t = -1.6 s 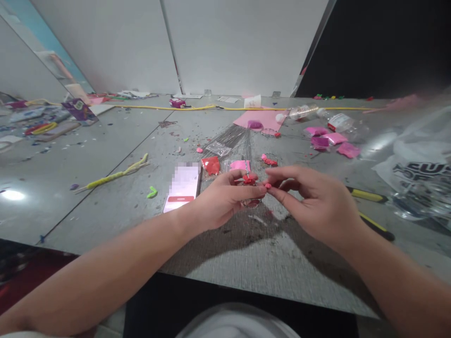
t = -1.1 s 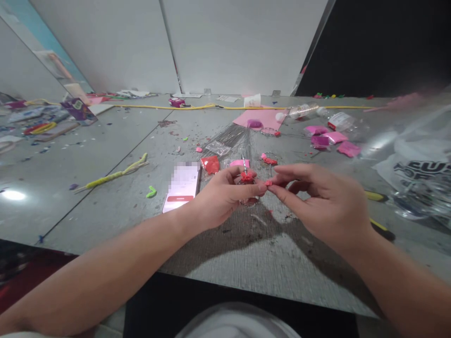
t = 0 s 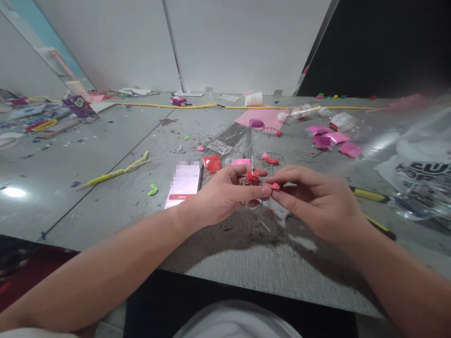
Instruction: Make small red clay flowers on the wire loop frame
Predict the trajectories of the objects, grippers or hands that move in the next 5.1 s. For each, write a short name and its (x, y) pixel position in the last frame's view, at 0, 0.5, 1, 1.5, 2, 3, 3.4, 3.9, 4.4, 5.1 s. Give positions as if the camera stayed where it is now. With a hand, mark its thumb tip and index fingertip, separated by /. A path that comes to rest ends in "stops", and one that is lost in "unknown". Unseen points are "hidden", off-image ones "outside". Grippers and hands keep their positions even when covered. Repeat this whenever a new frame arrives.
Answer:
wire loop frame with red clay flowers: (252, 188) (263, 195) (264, 191) (262, 190) (264, 191) (259, 189) (263, 190) (264, 190) (263, 191) (266, 193)
small red clay flower: (276, 187) (275, 186) (273, 184) (272, 185) (271, 189) (266, 187) (267, 186) (269, 183) (270, 186) (277, 186)
left hand: (275, 189)/(268, 178) (279, 198)/(281, 194) (273, 193)/(272, 180) (277, 188)/(279, 187) (276, 190)/(282, 184) (267, 184)/(267, 180) (270, 186)/(274, 180) (273, 191)/(278, 186) (272, 190)/(272, 187) (275, 191)/(272, 185)
right hand: (273, 192)/(268, 187) (274, 190)/(271, 189) (281, 188)/(269, 184) (279, 189)/(270, 188) (275, 193)/(272, 194) (267, 188)/(262, 193) (266, 187)/(265, 191) (268, 185)/(269, 190) (268, 191)/(270, 190) (277, 190)/(272, 184)

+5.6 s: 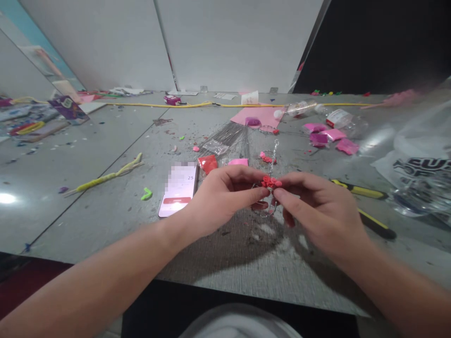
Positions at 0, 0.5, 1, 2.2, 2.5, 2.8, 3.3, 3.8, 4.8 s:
wire loop frame with red clay flowers: (266, 192) (271, 192) (271, 192) (265, 195) (260, 192) (261, 206) (254, 217) stops
small red clay flower: (277, 183) (278, 185) (279, 186) (271, 189) (265, 186) (265, 197) (260, 205) stops
left hand: (275, 190)/(270, 183) (275, 192)/(273, 186) (277, 189)/(272, 186) (273, 186)/(266, 187) (267, 178)/(261, 185) (264, 207)/(266, 200) (205, 169)/(200, 148) (191, 159)/(185, 145) (264, 186)/(252, 194)
right hand: (274, 189)/(272, 189) (274, 192)/(273, 191) (274, 193)/(273, 192) (269, 197)/(265, 195) (281, 185)/(271, 190) (277, 170)/(278, 165) (263, 186)/(262, 179) (267, 183)/(267, 174) (266, 189)/(257, 186)

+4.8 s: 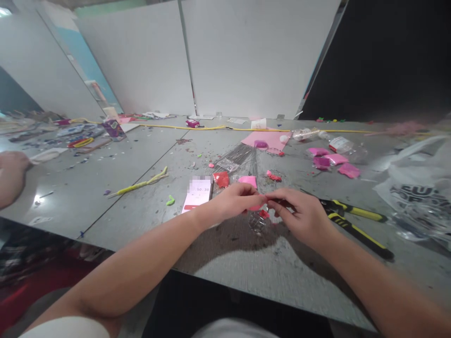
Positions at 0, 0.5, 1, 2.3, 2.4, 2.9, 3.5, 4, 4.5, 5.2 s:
tiny red clay petal piece: (266, 198) (275, 194) (279, 186) (276, 197) (282, 200) (277, 199) (276, 207) (279, 201) (276, 199) (276, 197)
left hand: (268, 199)/(258, 205) (265, 199)/(264, 205) (240, 197)/(248, 195) (277, 194)/(276, 199) (280, 192)/(273, 203) (280, 199)/(275, 210) (279, 211)/(270, 217) (279, 203)/(271, 212) (262, 182)/(255, 192) (258, 187)/(248, 195)
right hand: (270, 202)/(262, 200) (277, 194)/(275, 196) (282, 190)/(275, 188) (283, 199)/(282, 200) (284, 199)/(284, 201) (284, 207)/(275, 199) (281, 210)/(277, 204) (279, 201)/(279, 199) (278, 203)/(279, 195) (275, 197)/(281, 195)

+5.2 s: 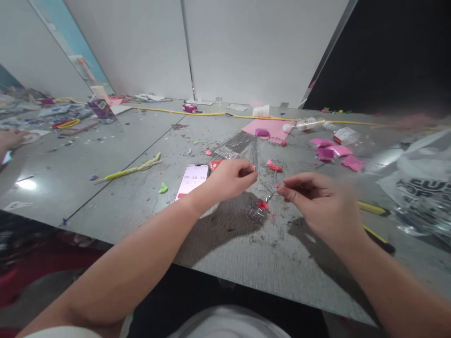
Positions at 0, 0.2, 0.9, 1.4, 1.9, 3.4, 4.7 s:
left hand: (259, 177)/(248, 184) (275, 188)/(264, 198) (276, 193)/(277, 197) (278, 198)/(270, 201) (265, 192)/(260, 195) (241, 180)/(233, 180) (245, 171)/(239, 180)
right hand: (278, 188)/(283, 185) (274, 191)/(278, 187) (277, 192)/(272, 192) (276, 197)/(277, 201) (276, 196)/(276, 198) (276, 183)/(276, 179) (241, 226)/(245, 232)

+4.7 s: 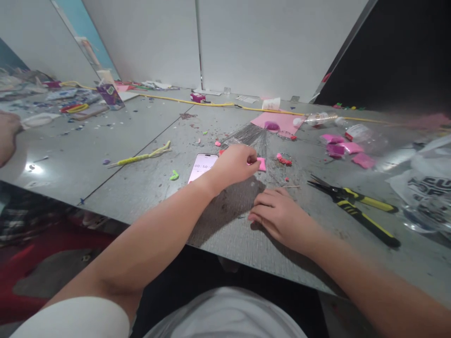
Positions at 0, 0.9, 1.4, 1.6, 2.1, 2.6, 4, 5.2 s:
left hand: (256, 162)/(250, 171) (256, 164)/(251, 171) (257, 164)/(252, 171) (258, 163)/(252, 170) (257, 163)/(251, 171) (249, 171)/(246, 165) (274, 186)/(265, 188) (287, 186)/(271, 191)
right hand: (251, 214)/(254, 220) (253, 230)/(260, 221) (254, 237)/(260, 218) (251, 214)/(259, 210) (254, 228)/(268, 223) (268, 194)/(269, 201) (278, 189)/(276, 193) (281, 184)/(279, 180)

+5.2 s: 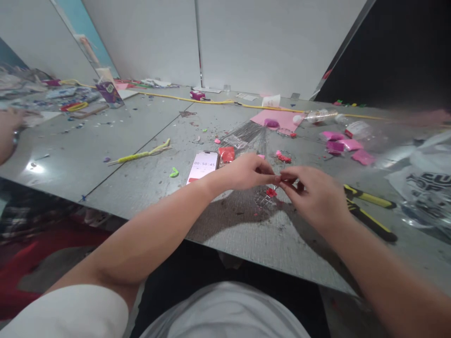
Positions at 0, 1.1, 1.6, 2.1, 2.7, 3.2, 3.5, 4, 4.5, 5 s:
tiny red clay petal piece: (279, 178) (288, 164) (283, 168) (282, 171) (283, 168) (280, 173) (278, 176) (279, 172) (276, 176) (276, 177)
left hand: (285, 181)/(270, 187) (259, 163)/(258, 167) (246, 172)/(238, 174) (290, 172)/(277, 182) (253, 162)/(251, 167) (248, 175)/(239, 175) (249, 172)/(240, 170) (288, 171)/(271, 180) (281, 176)/(272, 183) (246, 172)/(242, 174)
right hand: (280, 180)/(278, 176) (291, 169)/(282, 166) (285, 171)/(280, 172) (285, 174)/(275, 171) (287, 172)/(278, 171) (280, 174)/(280, 178) (277, 176)/(280, 180) (281, 175)/(274, 174) (278, 179)/(272, 173) (277, 178)/(276, 179)

